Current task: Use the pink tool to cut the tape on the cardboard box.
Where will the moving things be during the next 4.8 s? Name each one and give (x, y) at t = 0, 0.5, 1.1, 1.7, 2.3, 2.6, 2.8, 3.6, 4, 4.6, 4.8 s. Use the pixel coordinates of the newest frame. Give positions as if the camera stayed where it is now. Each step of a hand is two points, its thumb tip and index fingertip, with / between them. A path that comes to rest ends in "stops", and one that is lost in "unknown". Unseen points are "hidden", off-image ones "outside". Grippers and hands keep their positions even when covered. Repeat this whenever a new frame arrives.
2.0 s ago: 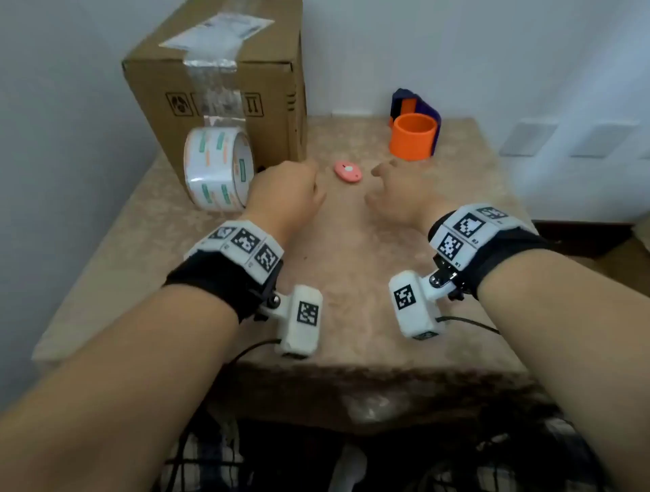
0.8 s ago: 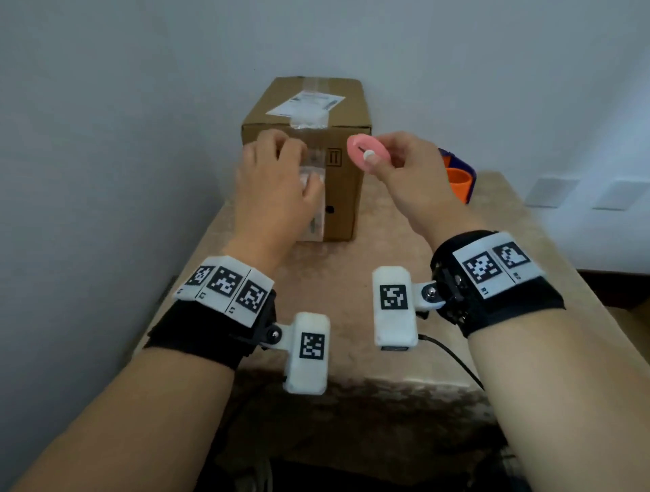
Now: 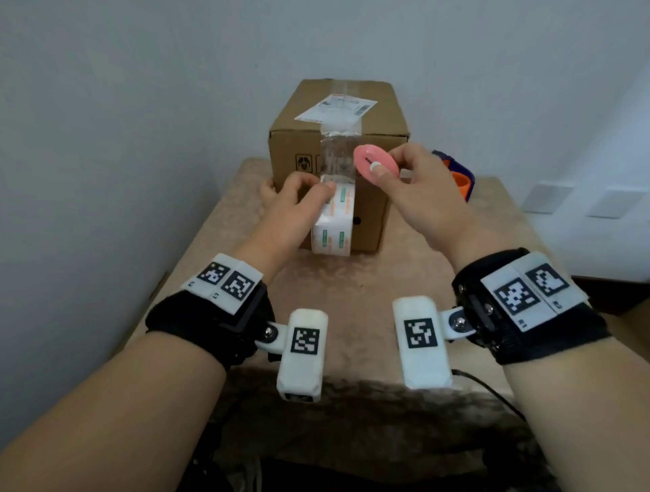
pink oval cutter: (376, 163) (366, 155) (369, 165) (368, 169) (373, 167) (371, 168) (370, 168) (341, 183) (350, 183) (354, 185) (356, 186)
roll of clear tape: (333, 218) (344, 218) (344, 219) (332, 236) (343, 236) (340, 234) (340, 227) (335, 237) stops
left hand: (337, 180)/(335, 187) (330, 166)/(318, 172) (350, 177)/(345, 189) (344, 193)/(345, 207) (339, 199)/(340, 198) (343, 197)/(333, 197) (342, 193)/(336, 187) (331, 197)/(337, 201) stops
right hand: (373, 162)/(377, 163) (363, 159)/(366, 152) (367, 165)/(358, 149) (365, 167)/(362, 156) (370, 171)/(360, 149) (367, 170)/(362, 155) (367, 167)/(363, 151) (334, 183)/(331, 176) (345, 180)/(343, 173) (349, 184)/(346, 173) (351, 185)/(348, 173)

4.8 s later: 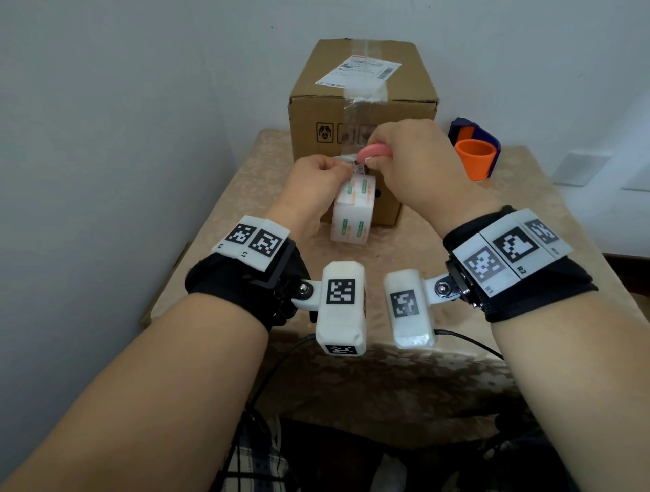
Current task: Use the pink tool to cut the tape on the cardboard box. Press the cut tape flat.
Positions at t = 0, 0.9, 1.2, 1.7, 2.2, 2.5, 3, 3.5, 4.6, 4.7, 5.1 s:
pink oval cutter: (375, 153) (410, 149) (464, 152) (525, 212) (510, 236) stops
roll of clear tape: (353, 209) (357, 214) (405, 221) (463, 205) (437, 212) stops
left hand: (352, 166)/(355, 172) (363, 172)/(360, 174) (429, 182)/(422, 148) (467, 199)/(473, 195) (477, 164)/(487, 156) (409, 118)/(412, 107) (344, 140)/(347, 162) (344, 152)/(350, 160) (354, 161)/(335, 100) (361, 150)/(338, 102) (364, 139)/(332, 107)
right hand: (370, 153)/(367, 141) (399, 148)/(395, 141) (451, 153)/(453, 145) (505, 208)/(516, 222) (503, 182)/(495, 168) (444, 150)/(443, 112) (390, 152)/(389, 86) (374, 144)/(384, 91) (357, 177)/(384, 102) (361, 176)/(385, 102) (372, 163)/(383, 106)

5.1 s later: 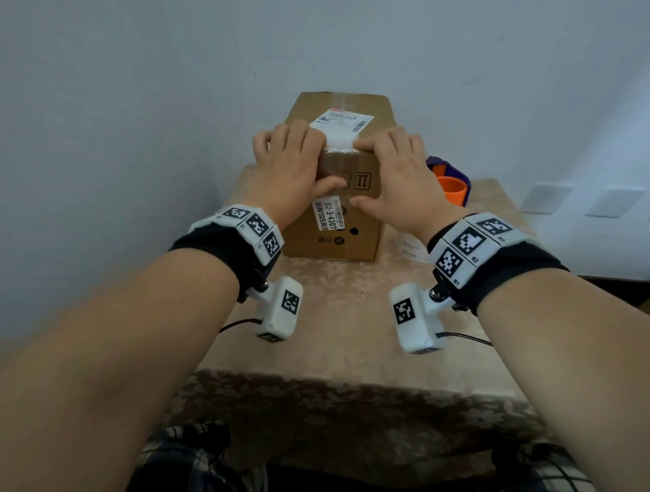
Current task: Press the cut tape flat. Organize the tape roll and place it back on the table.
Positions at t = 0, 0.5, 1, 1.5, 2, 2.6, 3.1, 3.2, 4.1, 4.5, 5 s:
roll of clear tape: (412, 248) (412, 248) (412, 248) (412, 248) (412, 248) (412, 248) (412, 248) (434, 232) (381, 219) (388, 226) (369, 240)
brown cardboard box: (339, 174) (339, 174) (339, 174) (339, 174) (307, 165) (281, 160) (270, 160) stops
left hand: (344, 179)/(313, 149) (331, 190)/(314, 145) (363, 161)/(314, 145) (342, 168)/(325, 135) (268, 133)/(264, 115) (266, 125)/(254, 116) (419, 225)/(420, 212) (438, 242)/(431, 227) (383, 220)/(394, 212) (388, 220)/(394, 222) (379, 220)/(382, 229)
right hand: (352, 201)/(360, 148) (366, 191)/(359, 148) (368, 194)/(360, 147) (370, 176)/(354, 139) (342, 155)/(342, 121) (334, 158)/(331, 115) (459, 212)/(455, 200) (455, 227)/(454, 215) (397, 211)/(399, 195) (378, 237)/(395, 198) (379, 239)/(381, 212)

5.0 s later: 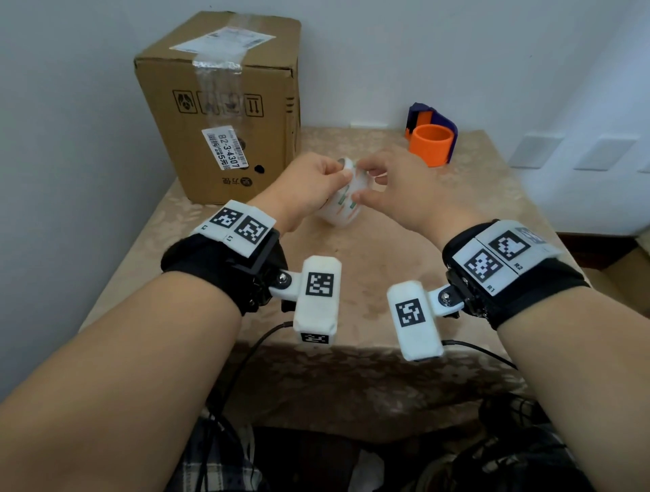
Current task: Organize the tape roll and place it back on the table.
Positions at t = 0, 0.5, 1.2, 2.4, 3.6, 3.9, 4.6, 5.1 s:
right hand: (352, 194)/(354, 165) (343, 210)/(353, 160) (341, 208)/(358, 152) (343, 204)/(356, 184) (367, 171)/(364, 173) (370, 177)/(371, 185) (366, 178)/(367, 180) (377, 160)/(374, 165)

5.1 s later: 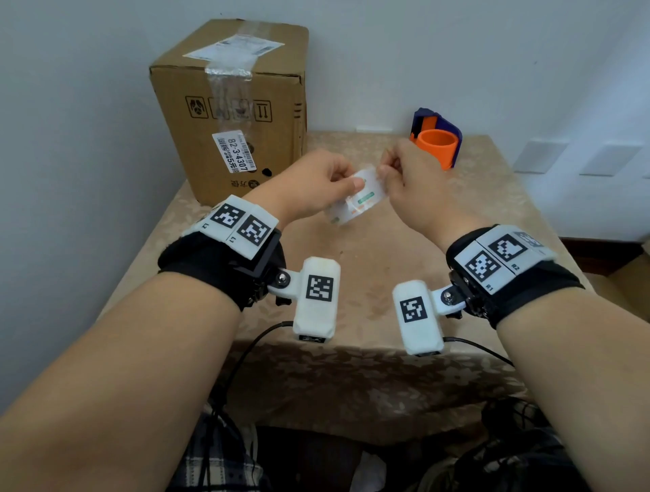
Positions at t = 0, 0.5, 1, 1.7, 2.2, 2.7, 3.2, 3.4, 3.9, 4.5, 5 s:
roll of clear tape: (355, 197) (352, 198) (372, 188) (354, 192) (357, 196) (357, 203) (357, 200) (354, 201) (360, 215) stops
left hand: (363, 181)/(364, 190) (363, 182)/(356, 191) (379, 175)/(375, 181) (356, 175)/(346, 184) (364, 186)/(360, 169) (362, 189)/(370, 177) (363, 188)/(381, 165) (359, 187)/(375, 183) (369, 174)/(373, 171) (362, 163)/(365, 163) (360, 170)/(363, 166)
right hand: (382, 165)/(379, 170) (376, 185)/(378, 154) (400, 153)/(395, 150) (390, 147)/(382, 152) (401, 148)/(399, 136) (394, 171)/(384, 159) (385, 178)/(384, 181) (385, 168)/(394, 173) (379, 146)/(375, 151) (364, 170)/(354, 155) (364, 163)/(363, 161)

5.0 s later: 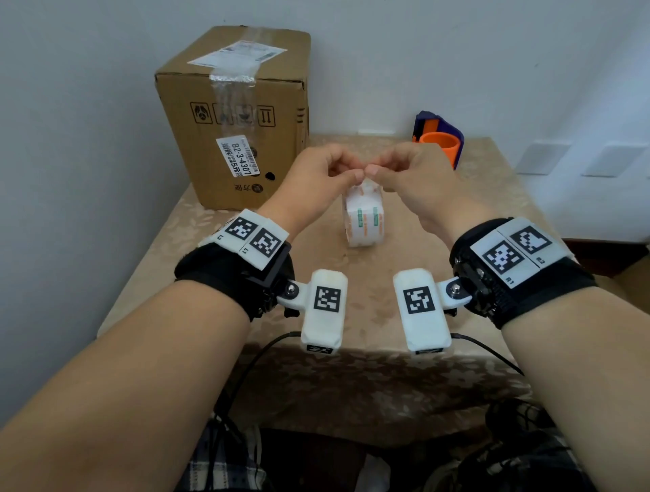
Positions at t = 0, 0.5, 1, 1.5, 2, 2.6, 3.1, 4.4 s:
roll of clear tape: (364, 214) (361, 216) (369, 207) (382, 160) (362, 143) (354, 145) (357, 154) (350, 141)
left hand: (362, 173)/(366, 169) (361, 165)/(359, 172) (376, 187)/(366, 187) (389, 168)/(378, 177) (361, 160)/(363, 167) (363, 165)/(361, 151) (383, 203)/(382, 186) (363, 155)/(362, 148)
right hand: (367, 166)/(365, 164) (361, 176)/(358, 164) (376, 162)/(371, 162) (403, 155)/(392, 153) (431, 154)/(421, 156) (456, 195)/(458, 197) (471, 221)/(492, 240) (393, 159)/(392, 177)

